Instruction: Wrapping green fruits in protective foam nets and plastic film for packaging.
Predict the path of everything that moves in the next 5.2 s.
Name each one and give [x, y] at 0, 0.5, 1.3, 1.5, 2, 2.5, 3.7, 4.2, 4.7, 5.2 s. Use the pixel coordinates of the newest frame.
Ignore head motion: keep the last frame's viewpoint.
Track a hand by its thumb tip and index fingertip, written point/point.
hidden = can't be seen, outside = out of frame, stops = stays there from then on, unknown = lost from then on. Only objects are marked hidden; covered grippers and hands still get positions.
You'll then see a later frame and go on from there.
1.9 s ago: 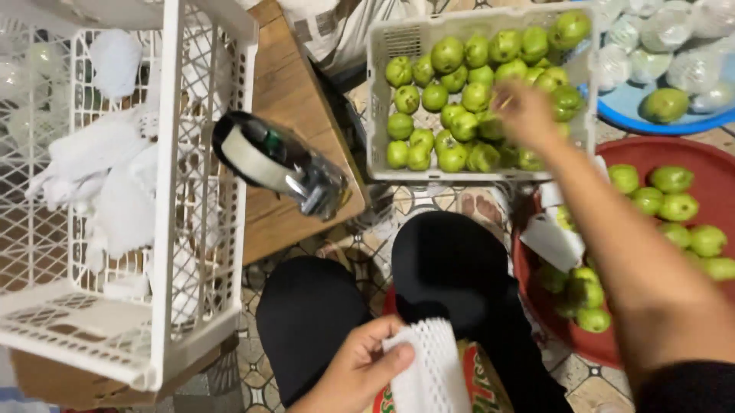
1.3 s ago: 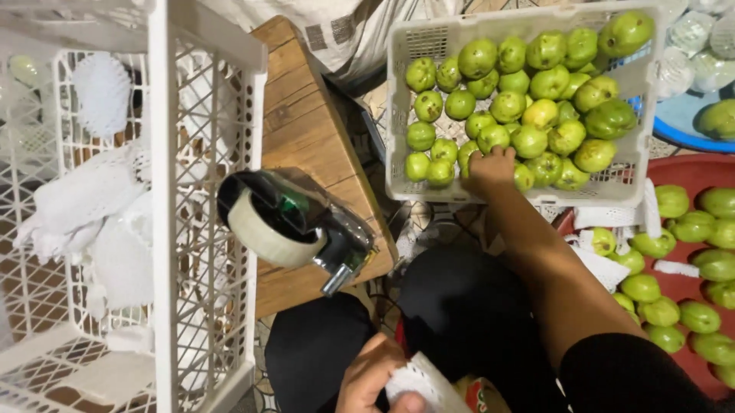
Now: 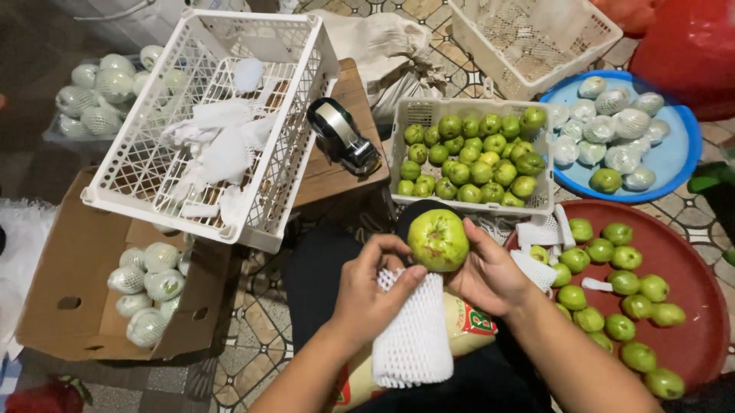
green guava: [438, 240] [429, 256] [406, 310] [402, 316] [403, 265] [408, 260] [403, 258] [426, 269] [433, 275] [465, 267]
white foam net sleeve: [411, 329] [408, 341] [375, 350] [375, 337] [381, 257] [391, 250] [403, 258] [429, 272] [430, 276] [463, 262]
left hand: [425, 274]/[409, 252] [413, 267]/[394, 261] [417, 252]/[402, 229] [412, 245]/[403, 229] [391, 272]/[383, 221] [366, 235]/[409, 235] [423, 283]/[376, 223] [444, 326]/[389, 232] [414, 289]/[404, 242] [412, 405]/[422, 310]
right hand: [465, 221]/[420, 230] [453, 240]/[421, 235] [408, 336]/[391, 295] [412, 321]/[380, 289] [445, 258]/[407, 251] [411, 290]/[422, 226] [438, 272]/[436, 261] [445, 313]/[462, 229] [431, 321]/[467, 238] [476, 267]/[457, 244]

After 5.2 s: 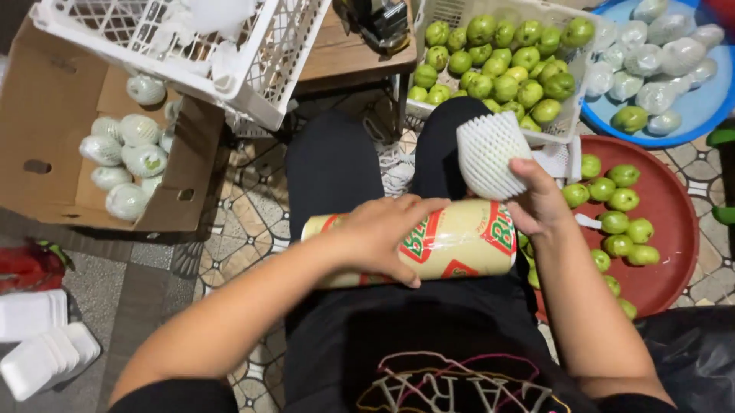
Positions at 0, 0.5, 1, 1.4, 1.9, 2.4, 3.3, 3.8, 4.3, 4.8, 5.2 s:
green guava: [495, 162] [515, 173] [509, 175] [511, 177] [566, 189] [507, 289] [434, 227] [427, 273] [420, 259] [420, 261] [420, 265]
white foam net sleeve: [494, 156] [516, 167] [509, 169] [510, 171] [566, 184] [505, 289] [426, 227] [423, 273] [417, 259] [420, 261] [418, 266]
left hand: [418, 285]/[441, 200] [487, 268]/[483, 255] [490, 266]/[480, 260] [490, 260]/[482, 254] [484, 248]/[477, 247] [479, 243]/[489, 228] [487, 327]/[481, 340] [467, 217]/[470, 218] [442, 219]/[448, 219] [426, 316]/[419, 191] [409, 224]/[428, 279]
right hand: [511, 161]/[489, 138] [536, 175]/[510, 147] [526, 180]/[509, 152] [523, 182]/[513, 151] [584, 203]/[544, 159] [519, 336]/[505, 260] [441, 270]/[415, 202] [508, 222]/[458, 225] [447, 252]/[437, 213] [424, 302]/[414, 226] [434, 327]/[411, 245]

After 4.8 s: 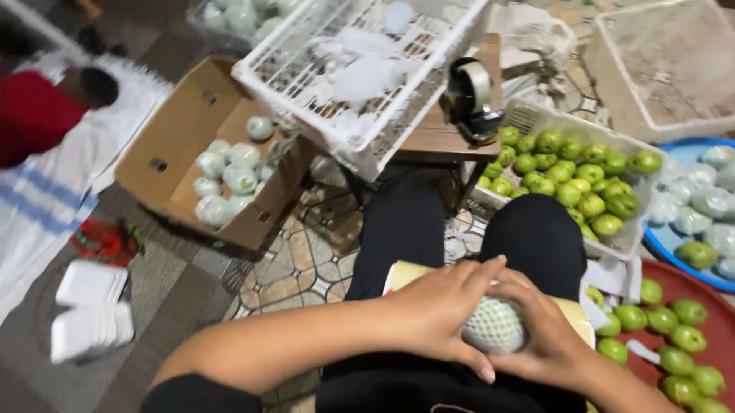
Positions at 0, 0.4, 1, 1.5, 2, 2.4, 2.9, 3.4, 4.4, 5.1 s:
green guava: [493, 321] [488, 327] [480, 320] [484, 300] [484, 302] [480, 286] [467, 253] [475, 254] [461, 244] [382, 145]
white foam net sleeve: [493, 321] [485, 328] [481, 320] [486, 301] [485, 302] [480, 286] [467, 253] [475, 254] [461, 244] [383, 143]
blue-handled knife: hidden hidden hidden hidden hidden outside [537, 327] [573, 328] [620, 298] hidden
left hand: [498, 369]/[502, 260] [487, 286]/[490, 344] [474, 362]/[494, 286] [477, 346]/[496, 276] [481, 346]/[492, 280] [482, 322]/[487, 260] [474, 280]/[472, 233] [477, 285]/[485, 230] [445, 253]/[476, 219] [358, 152]/[396, 104]
right hand: [485, 363]/[490, 290] [491, 393]/[485, 305] [586, 308]/[567, 278] [604, 315]/[599, 286] [587, 379]/[579, 339] [507, 259]/[502, 242] [587, 369]/[572, 340] [634, 346]/[608, 323] [650, 313]/[638, 306] [549, 337]/[532, 321]

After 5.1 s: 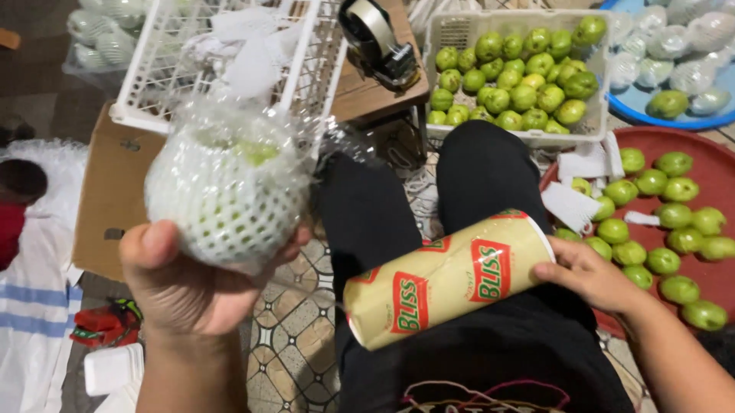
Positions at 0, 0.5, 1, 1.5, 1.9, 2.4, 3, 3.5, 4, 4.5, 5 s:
green guava: [227, 192] [227, 130] [406, 206] [407, 215] [411, 220] [382, 206] [398, 223] [397, 219] [418, 248] [436, 265] [436, 197]
white foam net sleeve: [227, 189] [226, 126] [406, 206] [407, 215] [411, 220] [382, 206] [398, 223] [397, 219] [418, 248] [436, 265] [436, 197]
left hand: [174, 231]/[239, 129] [184, 159]/[239, 100] [406, 253]/[377, 160] [441, 242]/[402, 178] [442, 246]/[398, 189] [416, 237]/[370, 181] [428, 250]/[387, 192] [421, 245]/[387, 183] [450, 278]/[438, 207] [388, 228]/[450, 226] [400, 165]/[409, 182]
right hand: [536, 268]/[517, 256] [580, 242]/[578, 217] [454, 261]/[457, 172] [484, 243]/[470, 181] [486, 215]/[491, 218] [545, 183]/[580, 178] [464, 205]/[469, 194] [477, 220]/[471, 152] [421, 236]/[431, 245] [453, 188]/[415, 205] [419, 236]/[444, 170]

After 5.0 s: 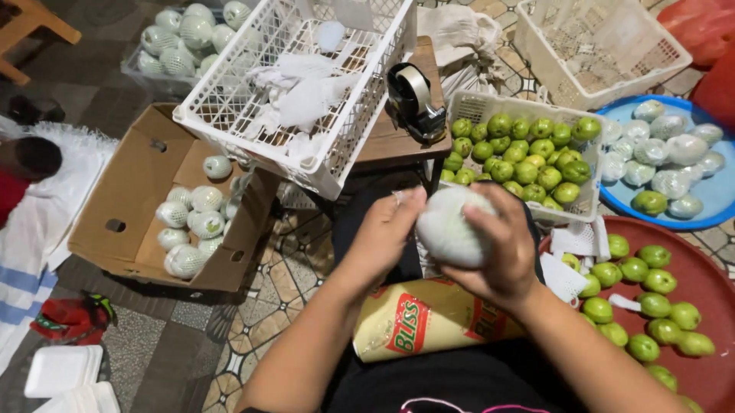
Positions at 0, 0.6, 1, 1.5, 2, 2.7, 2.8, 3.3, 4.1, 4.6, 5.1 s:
green guava: [456, 227] [448, 224] [404, 227] [404, 230] [392, 227] [381, 234] [383, 235] [404, 248] [401, 252] [394, 256] [396, 257]
white foam net sleeve: [456, 227] [446, 224] [404, 227] [404, 230] [392, 227] [381, 234] [383, 235] [404, 248] [401, 252] [394, 256] [396, 257]
left hand: [429, 195]/[432, 213] [413, 221]/[413, 225] [365, 225]/[414, 221] [367, 222]/[413, 220] [355, 219]/[414, 214] [346, 224]/[387, 216] [350, 223]/[386, 216] [406, 251]/[397, 218] [408, 264]/[392, 224] [406, 283]/[375, 219] [420, 285]/[394, 237]
right hand: [435, 260]/[469, 204] [427, 260]/[445, 204] [422, 171]/[410, 149] [426, 93]/[434, 103] [442, 110]/[448, 119] [460, 140]/[467, 139] [463, 143]/[468, 141] [394, 224]/[370, 195] [415, 260]/[410, 220] [409, 296]/[401, 233] [458, 245]/[462, 252]

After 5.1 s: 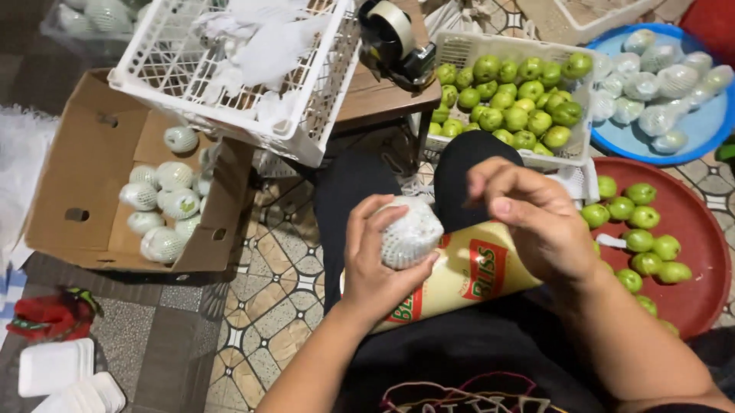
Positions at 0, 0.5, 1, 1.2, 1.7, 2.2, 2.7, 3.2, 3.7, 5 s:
green guava: [408, 232] [416, 239] [422, 250] [428, 259] [423, 256] [449, 244] [456, 217] [441, 202] [378, 206] [394, 206]
white foam net sleeve: [408, 232] [416, 239] [422, 250] [428, 259] [423, 256] [449, 244] [456, 217] [441, 202] [378, 206] [394, 206]
left hand: [435, 259]/[405, 210] [434, 262]/[413, 216] [446, 277]/[418, 222] [457, 278]/[432, 208] [401, 224]/[423, 228] [407, 229]/[406, 231] [425, 237]/[413, 242] [429, 227]/[418, 220] [350, 210]/[387, 194] [360, 201]/[407, 200]
right hand: [480, 214]/[483, 221] [453, 205]/[460, 219] [433, 224]/[432, 232] [431, 225]/[432, 234] [410, 273]/[405, 224] [483, 203]/[421, 217] [479, 188]/[436, 178] [457, 164]/[427, 199] [392, 137]/[373, 141] [424, 66]/[425, 75]

